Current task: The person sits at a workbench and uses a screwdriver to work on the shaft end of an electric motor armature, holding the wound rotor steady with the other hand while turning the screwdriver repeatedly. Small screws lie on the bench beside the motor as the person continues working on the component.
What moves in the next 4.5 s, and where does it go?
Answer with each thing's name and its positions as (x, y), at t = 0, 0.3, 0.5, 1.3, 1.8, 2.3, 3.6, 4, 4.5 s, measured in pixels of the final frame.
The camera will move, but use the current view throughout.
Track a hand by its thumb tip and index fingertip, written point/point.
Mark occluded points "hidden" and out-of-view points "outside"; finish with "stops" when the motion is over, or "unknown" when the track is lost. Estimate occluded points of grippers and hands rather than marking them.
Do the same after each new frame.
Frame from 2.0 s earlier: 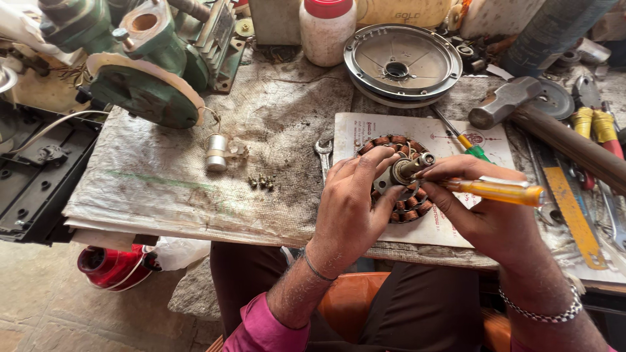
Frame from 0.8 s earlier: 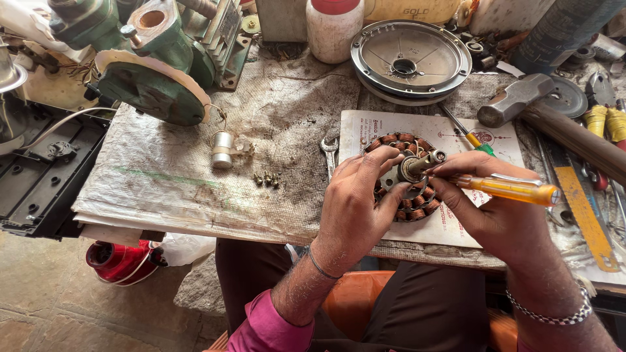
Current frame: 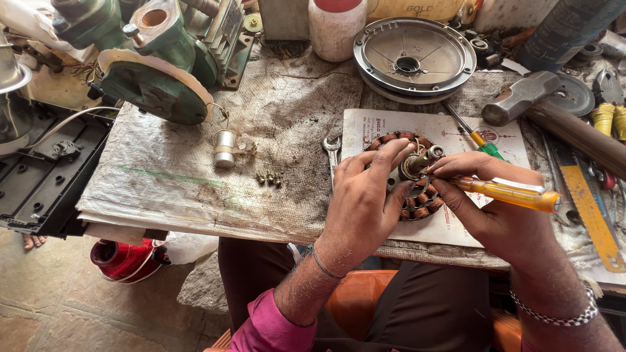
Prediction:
yellow tester screwdriver: (497, 190) (500, 188) (498, 189) (498, 186) (500, 185) (498, 186) (499, 187) (500, 181) (507, 178)
left hand: (407, 187)/(406, 139) (408, 189)/(406, 144) (406, 188)/(404, 146) (406, 186)/(402, 148) (405, 186)/(402, 149) (403, 186)/(400, 150) (407, 187)/(399, 149) (407, 186)/(397, 147) (406, 185)/(393, 148)

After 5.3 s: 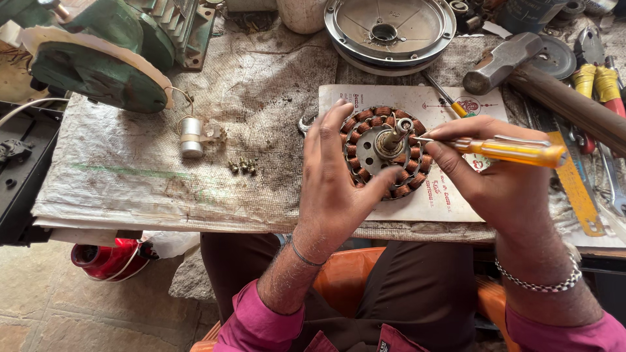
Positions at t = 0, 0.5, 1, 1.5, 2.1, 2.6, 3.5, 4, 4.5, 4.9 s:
yellow tester screwdriver: (495, 149) (488, 146) (498, 142) (499, 142) (501, 142) (499, 145) (471, 167) (475, 175) (473, 188) (467, 195)
left hand: (397, 173)/(345, 105) (409, 197)/(356, 101) (411, 201)/(355, 102) (408, 192)/(352, 107) (351, 194)/(330, 100) (393, 203)/(346, 96) (394, 198)/(349, 97) (392, 198)/(353, 100) (408, 187)/(387, 108) (394, 167)/(385, 120)
right hand: (429, 147)/(436, 135) (432, 138)/(445, 128) (441, 129)/(454, 119) (443, 128)/(456, 119) (447, 125)/(458, 120) (445, 130)/(457, 121) (426, 150)/(436, 137) (425, 155)/(440, 146) (425, 168)/(437, 157) (424, 167)/(440, 159)

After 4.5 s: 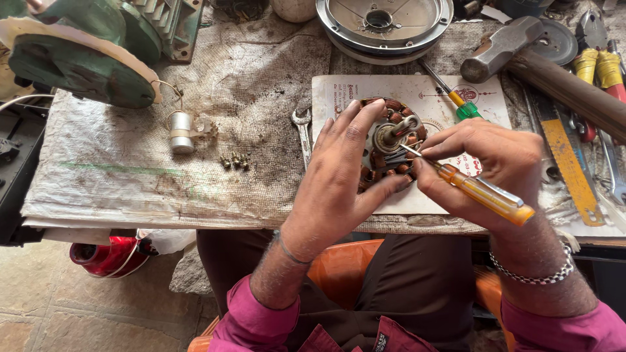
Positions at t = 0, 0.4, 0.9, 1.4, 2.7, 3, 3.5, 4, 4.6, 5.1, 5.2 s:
yellow tester screwdriver: (468, 183) (462, 190) (447, 189) (445, 192) (441, 197) (464, 187) (572, 139) (505, 158) (462, 177) (468, 186) (472, 186)
left hand: (401, 182)/(378, 100) (387, 161)/(376, 113) (384, 159)/(370, 119) (385, 159)/(368, 114) (378, 162)/(354, 92) (375, 162)/(353, 94) (374, 159)/(355, 95) (374, 159)/(359, 96) (375, 163)/(365, 101) (381, 164)/(367, 107) (381, 165)/(365, 111)
right hand: (419, 162)/(432, 151) (419, 161)/(434, 153) (408, 155)/(426, 152) (400, 164)/(424, 156) (397, 166)/(417, 157) (426, 146)/(444, 143) (533, 130)/(530, 144) (446, 141)/(455, 136) (412, 155)/(425, 141) (418, 169)/(428, 156) (419, 167)/(431, 158)

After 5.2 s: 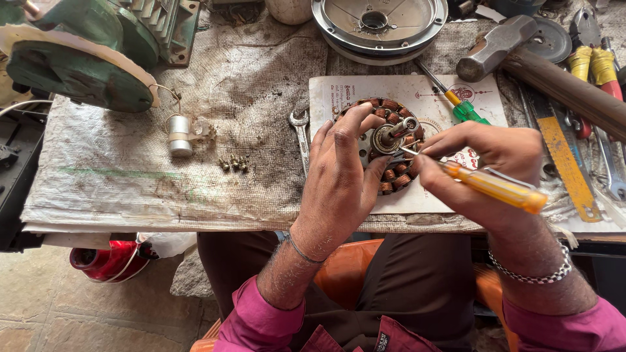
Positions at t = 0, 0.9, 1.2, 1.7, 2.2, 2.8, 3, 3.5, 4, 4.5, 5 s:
yellow tester screwdriver: (473, 178) (493, 154) (504, 147) (524, 139) (486, 131) (465, 161) (467, 170) (486, 161) (495, 161) (497, 155) (496, 145)
right hand: (420, 161)/(431, 152) (428, 152)/(433, 145) (443, 144)/(445, 144) (455, 133)/(463, 124) (458, 137)/(458, 115) (454, 167)/(450, 144) (456, 178)/(453, 151) (460, 158)/(471, 140) (470, 149)/(482, 136) (477, 153)/(488, 135) (476, 148)/(490, 129)

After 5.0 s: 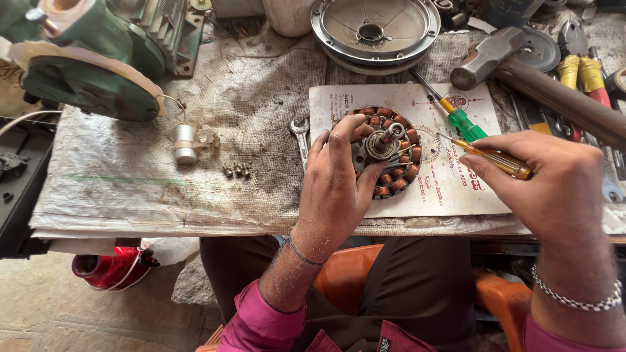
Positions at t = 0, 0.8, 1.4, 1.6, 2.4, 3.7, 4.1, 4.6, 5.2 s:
yellow tester screwdriver: (488, 156) (441, 157) (449, 161) (458, 165) (483, 174) (472, 167) (472, 174) (485, 176) (476, 176)
left hand: (377, 163)/(360, 116) (378, 167)/(359, 117) (379, 165)/(359, 119) (377, 166)/(359, 119) (380, 168)/(360, 120) (386, 169)/(359, 116) (389, 170)/(362, 116) (394, 175)/(361, 115) (405, 191)/(360, 113)
right hand: (469, 159)/(482, 141) (432, 163)/(443, 146) (441, 169)/(446, 153) (446, 171)/(451, 156) (466, 177)/(467, 158) (472, 179)/(464, 155) (466, 185)/(465, 159) (474, 188)/(469, 151) (468, 185)/(463, 165)

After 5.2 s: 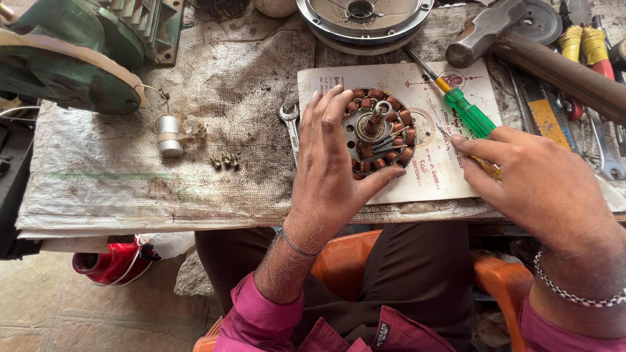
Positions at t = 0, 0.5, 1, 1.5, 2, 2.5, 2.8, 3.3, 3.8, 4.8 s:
yellow tester screwdriver: (473, 155) (482, 161) (488, 157) (476, 162) (490, 163) (485, 167) (479, 167) (478, 171) (475, 177) (455, 179)
left hand: (400, 174)/(348, 93) (402, 173)/(341, 86) (402, 174)/(340, 86) (402, 173)/(342, 88) (401, 173)/(342, 87) (402, 174)/(342, 87) (400, 173)/(340, 87) (402, 173)/(340, 88) (402, 175)/(340, 87) (383, 191)/(335, 87)
right hand: (465, 165)/(460, 145) (472, 169)/(463, 145) (477, 168)/(473, 141) (464, 170)/(459, 152) (475, 172)/(468, 145) (472, 172)/(463, 150) (464, 173)/(459, 156) (466, 178)/(459, 162) (463, 185)/(452, 167) (422, 167)/(423, 148)

